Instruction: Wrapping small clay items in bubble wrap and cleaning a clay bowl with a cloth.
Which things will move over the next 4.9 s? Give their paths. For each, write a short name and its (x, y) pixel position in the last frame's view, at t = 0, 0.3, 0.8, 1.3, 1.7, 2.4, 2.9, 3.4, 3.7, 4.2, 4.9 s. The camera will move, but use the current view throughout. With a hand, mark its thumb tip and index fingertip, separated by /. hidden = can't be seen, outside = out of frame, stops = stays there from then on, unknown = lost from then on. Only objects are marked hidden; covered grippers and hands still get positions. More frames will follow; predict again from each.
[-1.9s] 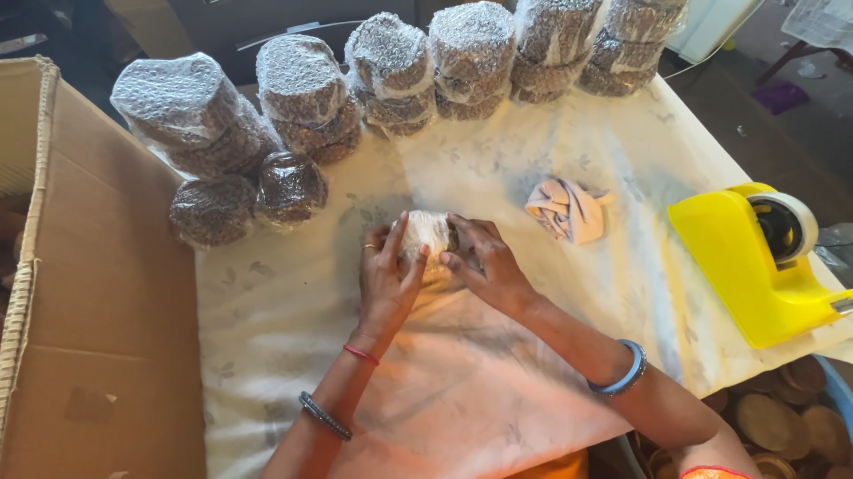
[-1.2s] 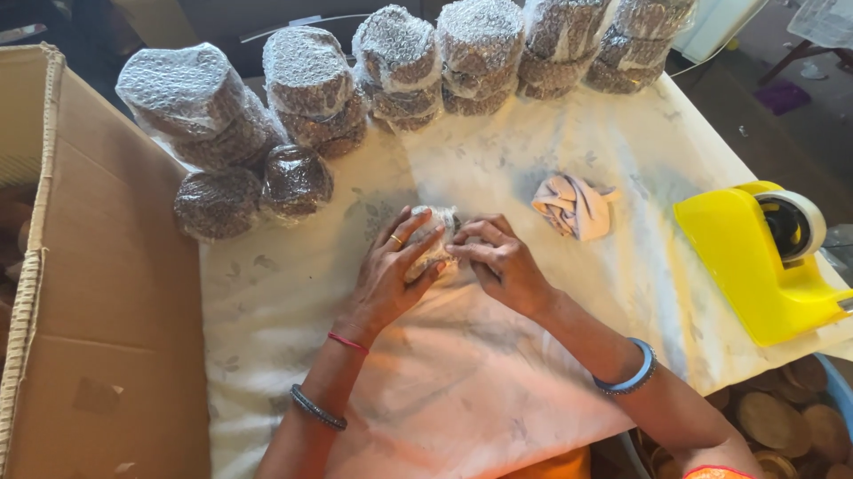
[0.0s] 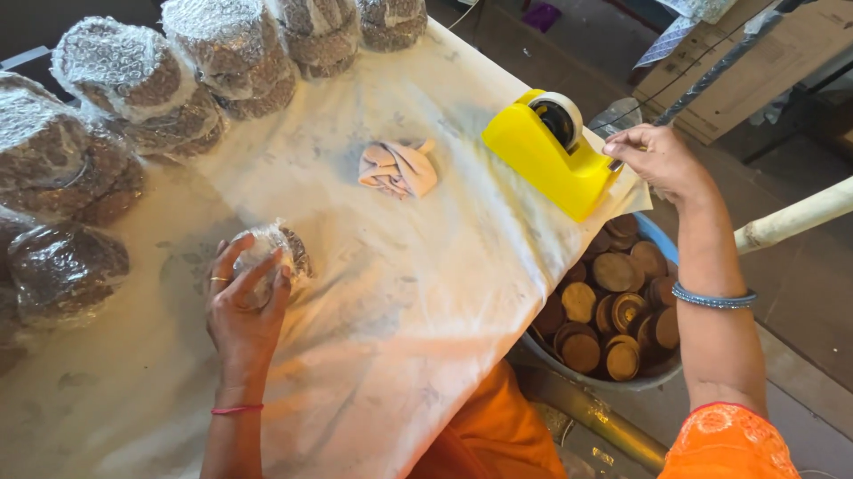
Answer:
left hand: (285, 273)/(278, 253) (286, 275)/(277, 254) (284, 278)/(273, 256) (288, 274)/(271, 252) (283, 267)/(254, 239) (287, 271)/(257, 237) (285, 275)/(274, 243) (289, 275)/(277, 245) (288, 276)/(277, 246) (290, 277)/(277, 246) (270, 268)/(270, 250)
right hand: (608, 148)/(606, 147) (605, 151)/(604, 149) (639, 164)/(636, 164) (635, 192)/(631, 188) (390, 227)/(392, 232) (290, 252)/(310, 252) (298, 252)/(302, 254) (307, 251)/(314, 246) (298, 257)/(306, 251) (287, 254)/(308, 261) (303, 268)/(338, 259)

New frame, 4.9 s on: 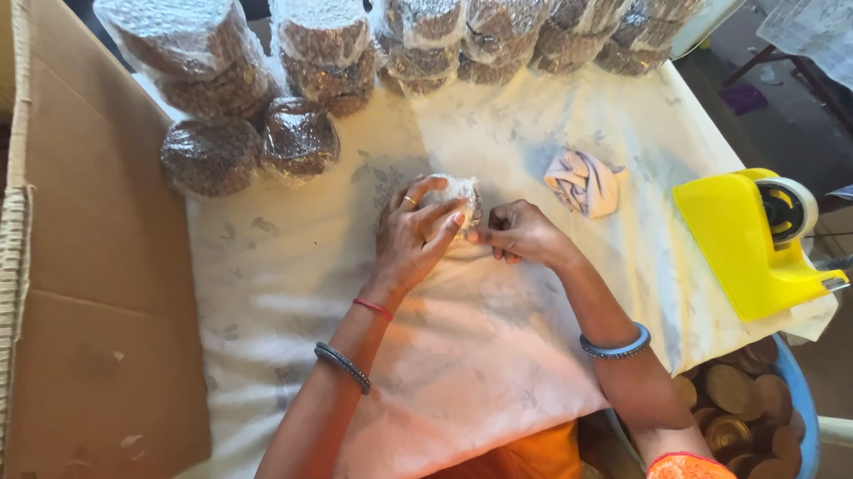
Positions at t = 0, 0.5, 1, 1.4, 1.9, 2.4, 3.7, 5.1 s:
bubble-wrapped small bowl: (450, 208) (452, 203) (424, 199) (432, 223) (445, 207) (252, 123) (195, 123) (159, 134)
pink cloth: (582, 184) (582, 184) (582, 184) (582, 184) (582, 184) (582, 184) (582, 184) (510, 241)
left hand: (458, 217)/(463, 201) (417, 186)/(421, 173) (371, 177)/(421, 170) (370, 179)/(434, 170) (386, 178)/(428, 170) (396, 172)/(433, 171) (440, 185)/(441, 182) (469, 277)/(470, 261)
right hand: (470, 230)/(498, 238) (494, 188)/(490, 207) (460, 244)/(456, 213) (436, 280)/(453, 184) (440, 253)/(469, 152) (251, 166)/(264, 55) (223, 169)/(190, 120) (499, 253)/(492, 229)

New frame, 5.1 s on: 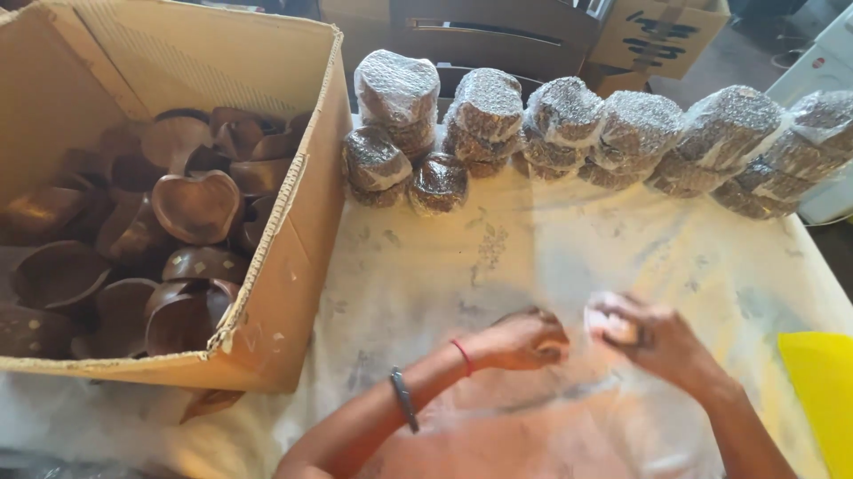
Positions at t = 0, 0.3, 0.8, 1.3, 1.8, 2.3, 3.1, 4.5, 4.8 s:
pink cloth: (612, 323) (550, 255) (569, 269) (581, 265) (562, 262) (561, 271) (609, 256) (594, 267) (546, 254)
small dark brown bowl: (129, 229) (129, 229) (129, 229) (124, 236) (132, 232) (284, 63) (559, 228) (552, 243) (539, 239)
left hand: (559, 344)/(564, 331) (528, 198)/(523, 172) (159, 194)/(136, 181) (158, 242)/(140, 236) (162, 222)/(154, 219) (273, 78)/(281, 86) (547, 247)/(550, 241) (546, 285)/(544, 269) (546, 285)/(550, 257)
right hand: (595, 333)/(595, 309) (545, 267)/(548, 242) (563, 282)/(565, 255) (569, 278)/(571, 259) (558, 277)/(559, 247) (556, 284)/(557, 256) (597, 261)/(609, 248) (595, 267)/(592, 248) (549, 263)/(548, 236)

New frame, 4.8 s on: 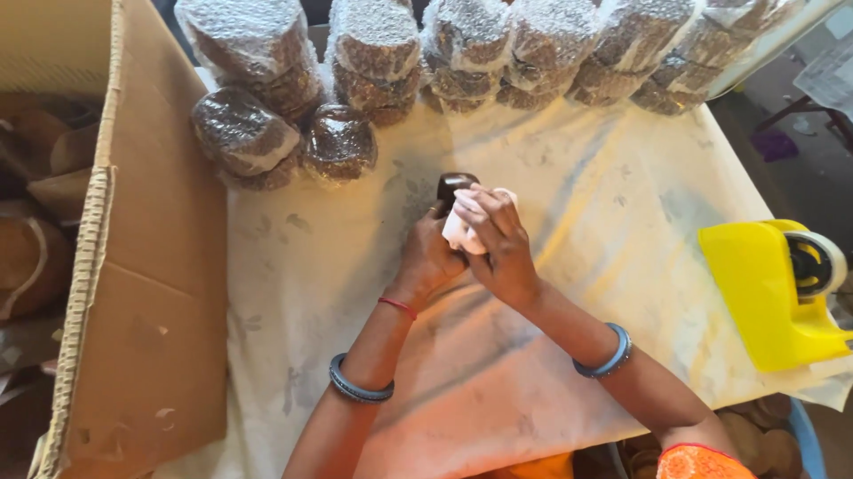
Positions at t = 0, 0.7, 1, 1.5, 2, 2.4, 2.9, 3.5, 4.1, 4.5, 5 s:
pink cloth: (469, 224) (471, 231) (480, 182) (479, 177) (484, 196) (472, 168) (457, 216) (471, 228) (459, 224) (477, 184) (456, 231)
small dark brown bowl: (457, 200) (476, 210) (474, 214) (466, 212) (456, 209) (460, 208) (457, 202) (468, 204) (463, 201) (461, 221) (445, 214)
left hand: (474, 244)/(472, 214) (486, 256)/(479, 231) (476, 256)/(473, 243) (475, 249)/(472, 230) (482, 255)/(485, 224) (474, 249)/(469, 237) (467, 252)/(464, 233) (473, 259)/(470, 237) (465, 253)/(466, 239) (469, 255)/(464, 226) (472, 265)/(471, 235)
right hand: (473, 228)/(466, 199) (464, 235)/(460, 207) (477, 168)/(465, 174) (470, 179)/(472, 170) (477, 210)/(473, 183) (466, 171)/(461, 160) (458, 232)/(448, 200) (463, 242)/(454, 210) (461, 222)/(461, 189) (473, 173)/(460, 174) (446, 252)/(434, 218)

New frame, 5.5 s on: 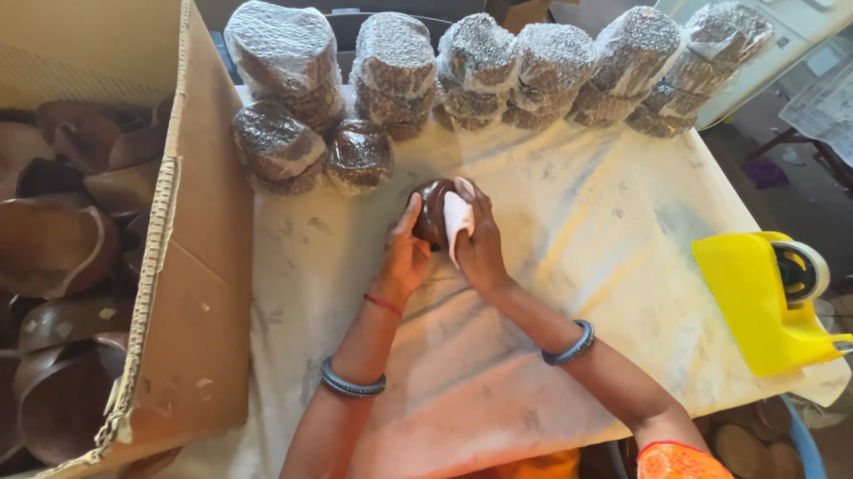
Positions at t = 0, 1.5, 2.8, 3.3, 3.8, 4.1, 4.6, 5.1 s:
pink cloth: (457, 221) (473, 223) (451, 225) (442, 217) (451, 231) (459, 237) (456, 247) (466, 241)
small dark brown bowl: (436, 214) hidden (443, 228) (439, 232) (443, 235) (448, 233) (449, 240) (453, 231)
left hand: (417, 198)/(436, 191) (491, 268)/(490, 244) (413, 198)/(452, 191) (421, 204)/(439, 184) (422, 203)/(460, 200) (425, 201)/(465, 200) (428, 202)/(458, 211) (431, 207)/(460, 201)
right hand: (463, 211)/(460, 185) (461, 227)/(469, 189) (457, 253)/(454, 219) (460, 253)/(463, 196) (459, 253)/(447, 231) (458, 250)/(453, 229) (461, 249)/(453, 229) (462, 247)/(453, 220)

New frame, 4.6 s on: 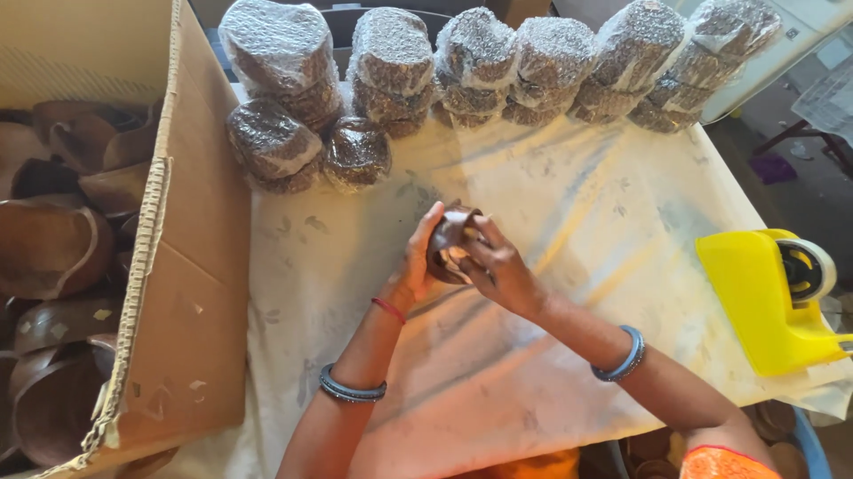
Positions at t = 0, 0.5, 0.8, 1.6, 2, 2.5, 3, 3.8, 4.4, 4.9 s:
pink cloth: (460, 249) (470, 244) (493, 210) (469, 252) (479, 237) (473, 236) (475, 247) (497, 209) (498, 212) (467, 231)
small dark brown bowl: (453, 242) (457, 233) (469, 223) (462, 238) (463, 234) (465, 231) (466, 236) (477, 238) (472, 245) (460, 229)
left hand: (432, 204)/(462, 212) (435, 209)/(464, 203) (452, 217)/(454, 188) (438, 206)/(471, 204) (450, 216)/(455, 190) (453, 215)/(461, 188) (444, 213)/(475, 207) (479, 240)/(466, 189) (462, 221)/(479, 209) (438, 208)/(463, 202)
right hand: (465, 251)/(456, 231) (466, 249)/(457, 222) (475, 219)/(467, 203) (472, 253)/(459, 224) (468, 240)/(465, 217) (472, 232)/(469, 214) (483, 250)/(468, 228) (484, 213)/(491, 195) (483, 221)/(494, 200) (470, 253)/(456, 231)

